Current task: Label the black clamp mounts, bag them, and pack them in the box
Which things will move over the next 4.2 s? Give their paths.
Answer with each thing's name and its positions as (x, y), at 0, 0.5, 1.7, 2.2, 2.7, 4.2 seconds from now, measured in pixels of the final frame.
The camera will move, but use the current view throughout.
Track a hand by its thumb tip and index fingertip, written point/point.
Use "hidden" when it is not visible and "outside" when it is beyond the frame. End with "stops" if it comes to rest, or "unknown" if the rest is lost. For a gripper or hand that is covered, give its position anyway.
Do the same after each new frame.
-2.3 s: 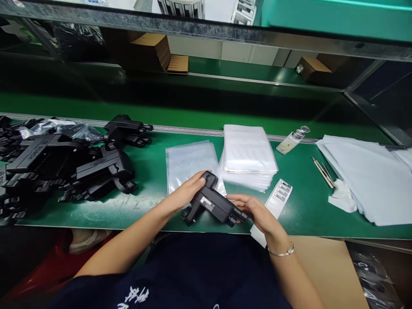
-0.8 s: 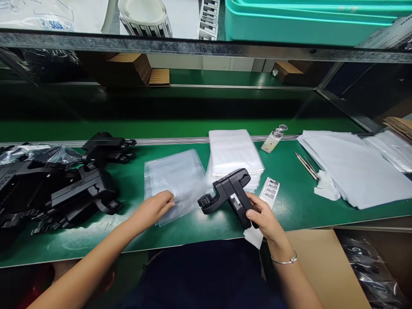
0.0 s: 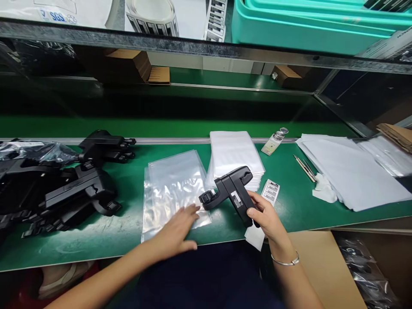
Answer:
black clamp mount: (232, 191) (242, 190) hidden hidden (229, 238) (200, 228)
clear plastic bag: (175, 197) (179, 189) (181, 186) (181, 181) (181, 184) (223, 221)
left hand: (194, 235)/(196, 220) (209, 215)/(213, 200) (185, 209)/(188, 206) (186, 202)/(185, 206) (194, 200)/(196, 201) (206, 218)/(210, 194)
right hand: (247, 209)/(240, 190) (259, 209)/(247, 192) unknown

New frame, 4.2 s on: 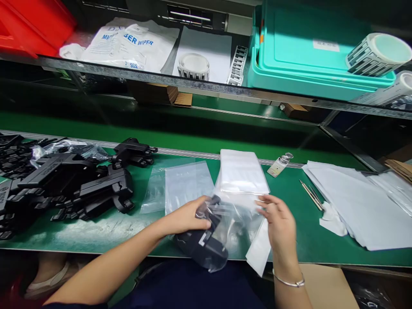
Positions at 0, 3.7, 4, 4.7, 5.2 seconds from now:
black clamp mount: (55, 170) (137, 184) (200, 208) (212, 215) (212, 215)
left hand: (211, 225)/(217, 204) (149, 188)/(158, 180) unknown

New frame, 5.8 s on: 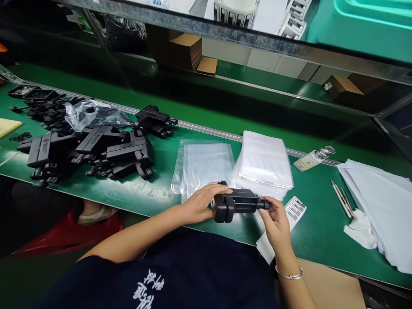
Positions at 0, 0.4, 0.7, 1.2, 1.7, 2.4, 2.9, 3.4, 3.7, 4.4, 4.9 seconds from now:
black clamp mount: (236, 203) (232, 204) (224, 209) (223, 215) (221, 197) (227, 193) (227, 191) (233, 196) (237, 199) (241, 202) (233, 204)
left hand: (222, 212)/(230, 190) (219, 213)/(228, 195) (217, 200)/(220, 188) (212, 229)/(221, 201) (214, 188)/(212, 176) (217, 180)/(219, 177) (215, 183)/(217, 174) unknown
right hand: (261, 209)/(264, 199) (260, 210)/(261, 199) (257, 228)/(252, 212) (256, 212)/(247, 202) (254, 208)/(248, 200) (252, 200)/(247, 198) (250, 197)/(247, 194) (231, 215)/(230, 196) (252, 194)/(241, 191) (257, 208)/(256, 195) (257, 202)/(254, 198)

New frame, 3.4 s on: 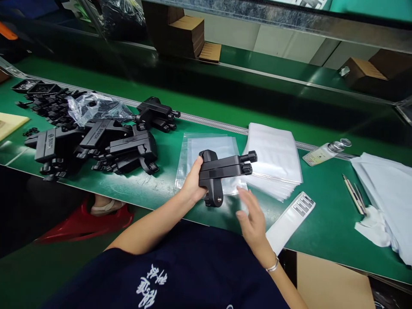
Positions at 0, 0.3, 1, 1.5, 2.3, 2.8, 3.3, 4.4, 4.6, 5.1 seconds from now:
black clamp mount: (239, 191) (243, 195) (247, 198) (240, 200) (212, 181) (221, 181) (221, 181) (220, 186) (226, 192) (227, 193)
white strip of barcode labels: (290, 222) (290, 222) (290, 222) (290, 222) (290, 222) (289, 227) (284, 233) (312, 208) stops
small barcode label: hidden hidden hidden hidden hidden (304, 215) (306, 218) (232, 189) (234, 194) (232, 196)
right hand: (237, 211)/(236, 191) (259, 189)/(248, 186) (265, 205)/(264, 191) (265, 198)/(261, 194) (320, 212)/(319, 208) (318, 217)/(313, 212) (304, 224)/(303, 221) (245, 185)/(243, 191) (239, 188)/(238, 195) (237, 190)/(237, 197)

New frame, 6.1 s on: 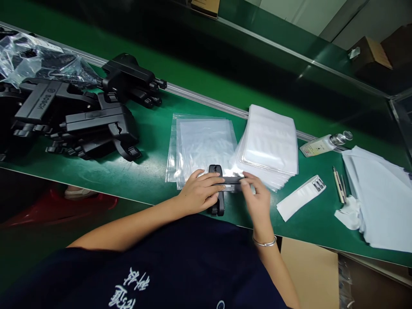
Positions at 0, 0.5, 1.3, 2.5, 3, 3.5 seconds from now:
black clamp mount: (222, 185) (228, 188) (268, 184) (288, 181) (272, 204) (259, 222)
clear plastic bag: (205, 149) (205, 149) (205, 149) (211, 160) (209, 163) (208, 168)
small barcode label: (230, 187) (241, 187) (263, 188) hidden hidden hidden
left hand: (216, 191)/(224, 189) (232, 195)/(233, 191) (205, 198)/(212, 185) (206, 196)/(202, 198) (219, 201)/(216, 203) (219, 191)/(220, 196)
right hand: (244, 183)/(240, 182) (241, 191)/(241, 175) (268, 202)/(292, 196) (298, 194)/(280, 186) unknown

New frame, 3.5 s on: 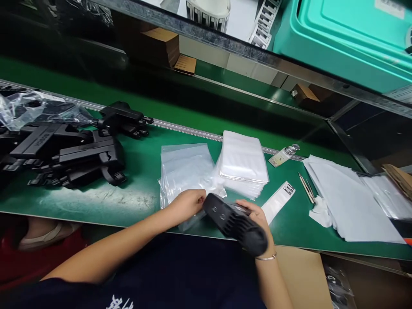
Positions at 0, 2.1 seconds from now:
black clamp mount: (234, 223) (200, 216)
clear plastic bag: (189, 185) (228, 227)
left hand: (199, 203)/(200, 208) (211, 224)/(230, 207)
right hand: (244, 211)/(232, 205) (213, 223)/(198, 216)

